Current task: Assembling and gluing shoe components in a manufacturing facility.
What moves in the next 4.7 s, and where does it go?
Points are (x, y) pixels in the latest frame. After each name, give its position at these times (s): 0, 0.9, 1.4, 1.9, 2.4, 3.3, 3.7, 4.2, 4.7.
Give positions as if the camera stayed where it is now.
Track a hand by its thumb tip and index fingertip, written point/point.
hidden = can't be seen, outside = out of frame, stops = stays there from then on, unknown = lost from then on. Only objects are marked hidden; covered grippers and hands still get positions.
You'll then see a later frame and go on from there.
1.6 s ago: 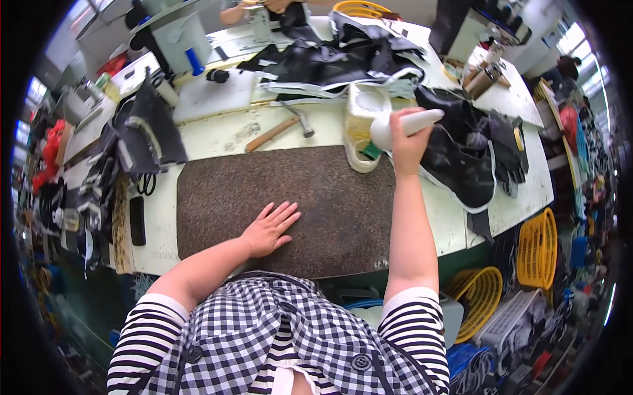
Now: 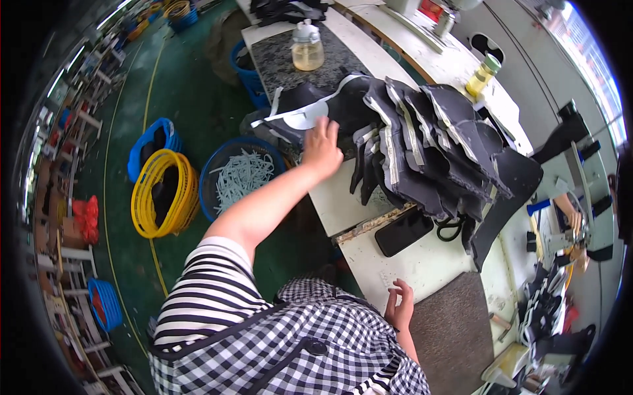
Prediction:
black shoe upper with white edging: (312, 109) (466, 351) (454, 356) stops
left hand: (333, 146)/(334, 132) (462, 342)/(475, 328) (408, 336)/(431, 331) stops
right hand: (393, 292)/(399, 281) (447, 344)/(451, 339) outside (320, 393)/(320, 391) (308, 388)/(316, 390) (306, 390)/(308, 390) (301, 391)/(307, 391) (307, 390)/(307, 389) outside

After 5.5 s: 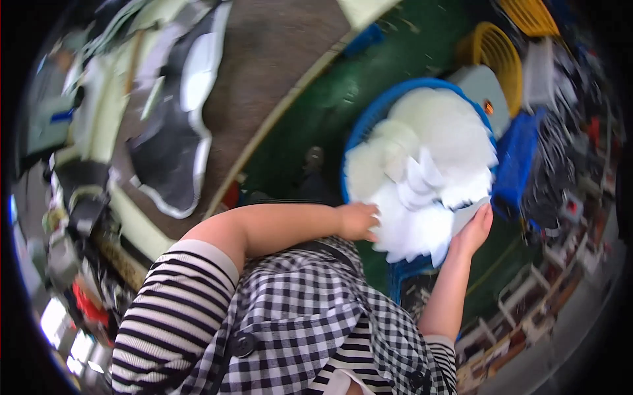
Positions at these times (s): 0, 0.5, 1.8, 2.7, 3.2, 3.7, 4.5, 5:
white half-moon toe stiffener: (467, 217) (255, 149) (197, 182) (198, 181) (195, 181) (193, 181) (196, 182) (201, 180)
left hand: (374, 241)/(377, 224) (218, 223)/(212, 215) (184, 188)/(175, 184) (187, 188)/(177, 184) (181, 186)/(168, 183) (218, 208)/(192, 179) (206, 199)/(185, 176) (188, 186)/(174, 165)
right hand: (483, 205)/(482, 198) (280, 159)/(286, 138) (207, 174)/(208, 162) (211, 172)/(211, 162) (208, 175)/(206, 163) (211, 174)/(209, 162) (217, 173)/(213, 157) (222, 173)/(220, 158)

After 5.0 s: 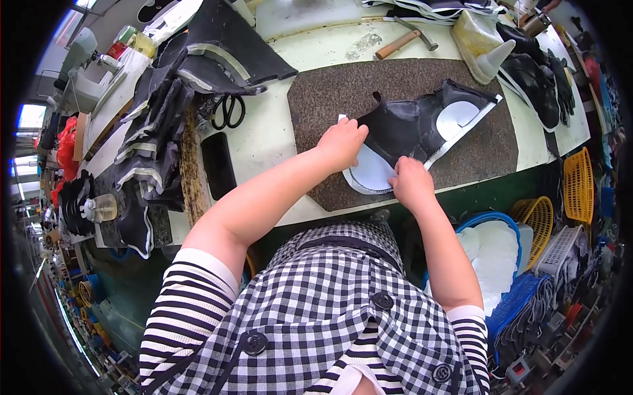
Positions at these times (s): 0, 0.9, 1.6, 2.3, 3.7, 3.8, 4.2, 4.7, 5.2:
black shoe upper with white edging: (410, 129) (410, 129) (410, 129) (410, 129) (360, 108) (357, 60) (374, 132) (385, 154) (365, 160)
white half-moon toe stiffener: (371, 170) (371, 172) (368, 173) (369, 169) (315, 132) hidden hidden hidden hidden
left hand: (352, 163)/(358, 137) (353, 154)/(353, 138) (346, 163)/(343, 144) (377, 206)/(394, 185) (405, 136)/(401, 105) (394, 113)/(385, 89) (334, 146)/(335, 130) (352, 173)/(333, 151) (318, 167)/(313, 156)
right hand: (393, 181)/(402, 170) (391, 181)/(394, 168) (391, 183)/(394, 171) (412, 171)/(412, 162) (416, 143)/(410, 107) (432, 122)/(441, 72) (395, 111)/(388, 89) (375, 146)/(365, 144) (359, 145)/(353, 136)

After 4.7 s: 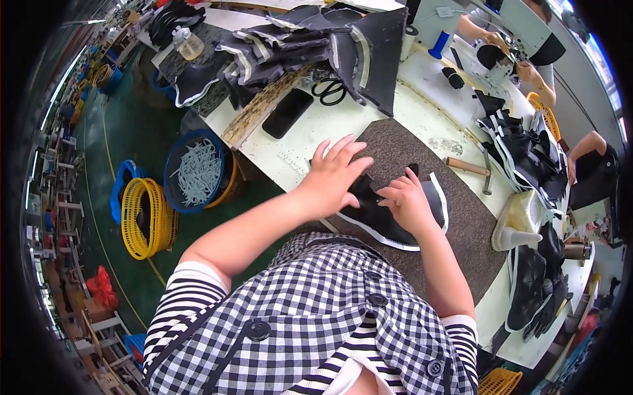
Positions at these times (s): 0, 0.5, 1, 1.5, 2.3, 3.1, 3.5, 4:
black shoe upper with white edging: (386, 212) (371, 207) (365, 207) (367, 203) (367, 197) stops
dark grey lining piece with glue strip: hidden hidden hidden hidden hidden (248, 62) (237, 46) (182, 11)
left hand: (356, 198)/(361, 175) (341, 179)/(345, 170) (336, 170)/(339, 169) (347, 158)/(341, 165) (336, 156)/(342, 151) (217, 78)/(221, 88) (213, 27)/(211, 26) (155, 7)/(155, 5)
right hand: (385, 202)/(381, 194) (377, 194)/(380, 185) (354, 186)/(359, 185) (377, 182)/(385, 171) (338, 93)/(331, 95) (342, 145)/(338, 149) (344, 156)/(339, 159) (339, 150)/(335, 153)

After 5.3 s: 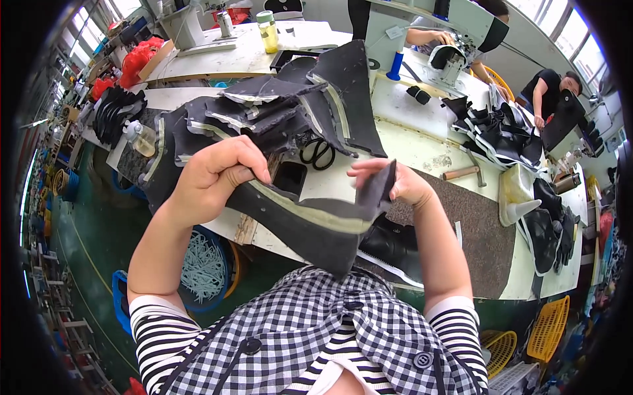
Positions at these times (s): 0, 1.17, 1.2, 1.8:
dark grey lining piece with glue strip: (307, 222) (355, 221) (351, 219) (344, 215)
left hand: (253, 172)/(261, 178) (359, 191)/(359, 175) (358, 189)/(357, 176) (361, 199)/(363, 192)
right hand: (393, 203)/(357, 165) (397, 196)/(402, 188) (396, 198)/(402, 188) (374, 211)/(379, 210)

